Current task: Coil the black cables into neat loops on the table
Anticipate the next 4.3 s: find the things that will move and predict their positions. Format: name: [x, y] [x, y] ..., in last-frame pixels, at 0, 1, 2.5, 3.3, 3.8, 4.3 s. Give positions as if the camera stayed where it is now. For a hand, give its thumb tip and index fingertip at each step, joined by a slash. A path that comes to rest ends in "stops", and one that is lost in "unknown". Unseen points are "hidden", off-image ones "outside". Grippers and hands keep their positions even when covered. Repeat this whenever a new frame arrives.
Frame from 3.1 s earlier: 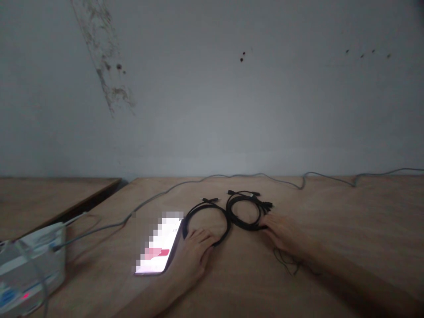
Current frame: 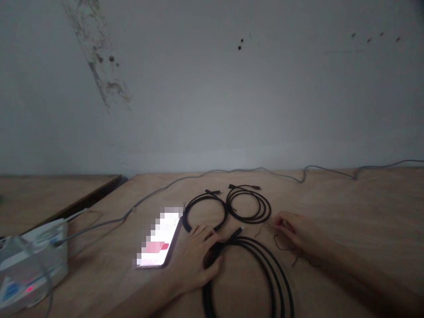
thick black cable: [247, 281] [247, 278] [249, 272] [252, 268] stops
black twist tie: [264, 226] [267, 224] [272, 233] [263, 245] [262, 245] [259, 243]
left hand: [219, 259]/[226, 244] [219, 245]/[218, 243] [217, 305]/[225, 248] [222, 301]/[228, 249] [224, 301]/[227, 250] [224, 304]/[226, 250]
right hand: [276, 225]/[278, 231] [278, 222]/[276, 227] [276, 227]/[275, 235] [275, 236]/[269, 236] [275, 241]/[266, 241] [266, 241]/[257, 243]

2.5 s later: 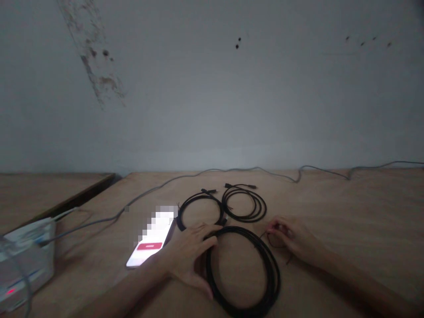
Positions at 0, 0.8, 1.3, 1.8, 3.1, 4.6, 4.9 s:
thick black cable: [242, 271] [246, 268] [247, 268] [247, 267] [248, 269] [248, 264] [248, 264]
black twist tie: [266, 232] [257, 244] [257, 244] [253, 242] [254, 243] [252, 224] [257, 221]
left hand: [210, 306]/[220, 248] [215, 301]/[223, 249] stops
right hand: [270, 227]/[270, 234] [269, 236]/[263, 235] [270, 240]/[261, 240] [260, 240]/[252, 242] [255, 240]/[254, 247] [255, 236]/[255, 239] [258, 233]/[261, 238]

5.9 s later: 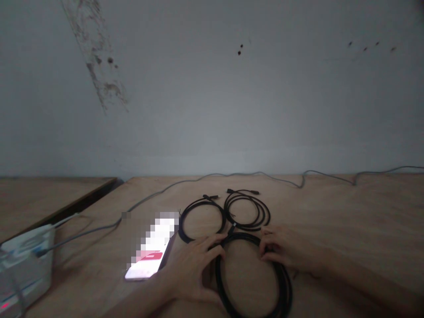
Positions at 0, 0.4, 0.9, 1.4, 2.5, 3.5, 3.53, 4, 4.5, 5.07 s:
left hand: [222, 316]/[226, 258] [223, 314]/[226, 258] [223, 315]/[226, 258] [222, 313]/[226, 257] [223, 312]/[227, 257] [224, 311]/[226, 260] [224, 311]/[226, 260] [225, 309]/[226, 259] [226, 304]/[227, 258] [226, 306]/[228, 258]
right hand: [262, 257]/[263, 260] [266, 244]/[268, 250] [261, 247]/[266, 250] [268, 245]/[266, 253] [269, 244]/[268, 251] [263, 244]/[262, 245] [263, 244]/[261, 245] [265, 240]/[254, 238] [264, 238]/[264, 243] [263, 238]/[265, 241]

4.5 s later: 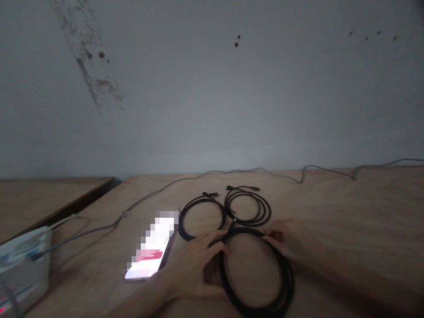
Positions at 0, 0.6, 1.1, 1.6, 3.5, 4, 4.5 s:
left hand: [228, 302]/[228, 256] [228, 304]/[228, 255] [229, 306]/[228, 259] outside/[230, 257] [229, 285]/[228, 259] stops
right hand: [265, 234]/[265, 239] [264, 234]/[266, 237] [268, 240]/[263, 244] [275, 246]/[268, 246] [265, 242]/[271, 246] [270, 243]/[272, 247] unknown

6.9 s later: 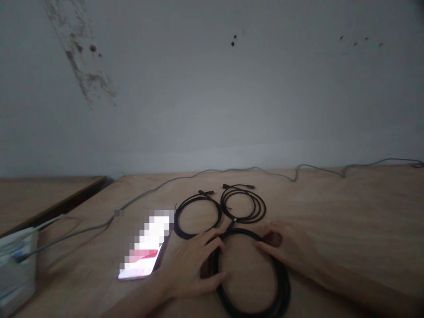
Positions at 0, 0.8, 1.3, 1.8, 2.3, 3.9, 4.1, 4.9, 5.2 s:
thick black cable: [252, 274] [254, 273] [253, 273] [253, 275] [253, 273] [246, 267] [250, 275] [252, 276] [247, 262]
black twist tie: hidden hidden [261, 239] [262, 237] [267, 233] hidden [247, 230] [239, 230] hidden
black twist tie: hidden hidden hidden hidden hidden [271, 233] [268, 230] [273, 234] [266, 251]
left hand: [225, 280]/[225, 255] [224, 282]/[225, 254] [224, 284]/[224, 255] [225, 282]/[225, 254] [223, 280]/[224, 254] [232, 298]/[218, 262] [234, 287]/[219, 272] [213, 274]/[224, 267] [225, 297]/[228, 279]
right hand: [258, 242]/[261, 240] [264, 236]/[263, 246] [264, 242]/[258, 246] [264, 234]/[261, 244] [269, 231]/[272, 238] [276, 250]/[277, 250] [278, 243]/[279, 248] [279, 230]/[278, 239] [274, 246]/[271, 250]

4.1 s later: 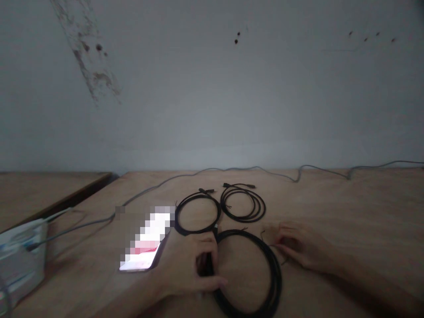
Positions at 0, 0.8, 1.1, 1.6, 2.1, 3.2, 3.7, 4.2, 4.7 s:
thick black cable: [245, 274] [247, 274] [243, 261] [243, 259] [243, 257] [240, 253] stops
black twist tie: [266, 231] [270, 234] [263, 251] [266, 250] [264, 257] [262, 249] [262, 248] hidden hidden
left hand: [229, 284]/[215, 269] [209, 271]/[221, 264] [220, 294]/[224, 276] [222, 281]/[218, 273] [225, 277]/[219, 271] [226, 276]/[220, 267] [224, 273]/[218, 268] [220, 281]/[219, 268] [220, 279]/[219, 268]
right hand: [275, 243]/[276, 249] [277, 231]/[275, 239] [271, 247]/[268, 250] [278, 243]/[284, 252] [275, 255]/[284, 264] [273, 248]/[277, 255] [273, 243]/[281, 249] unknown

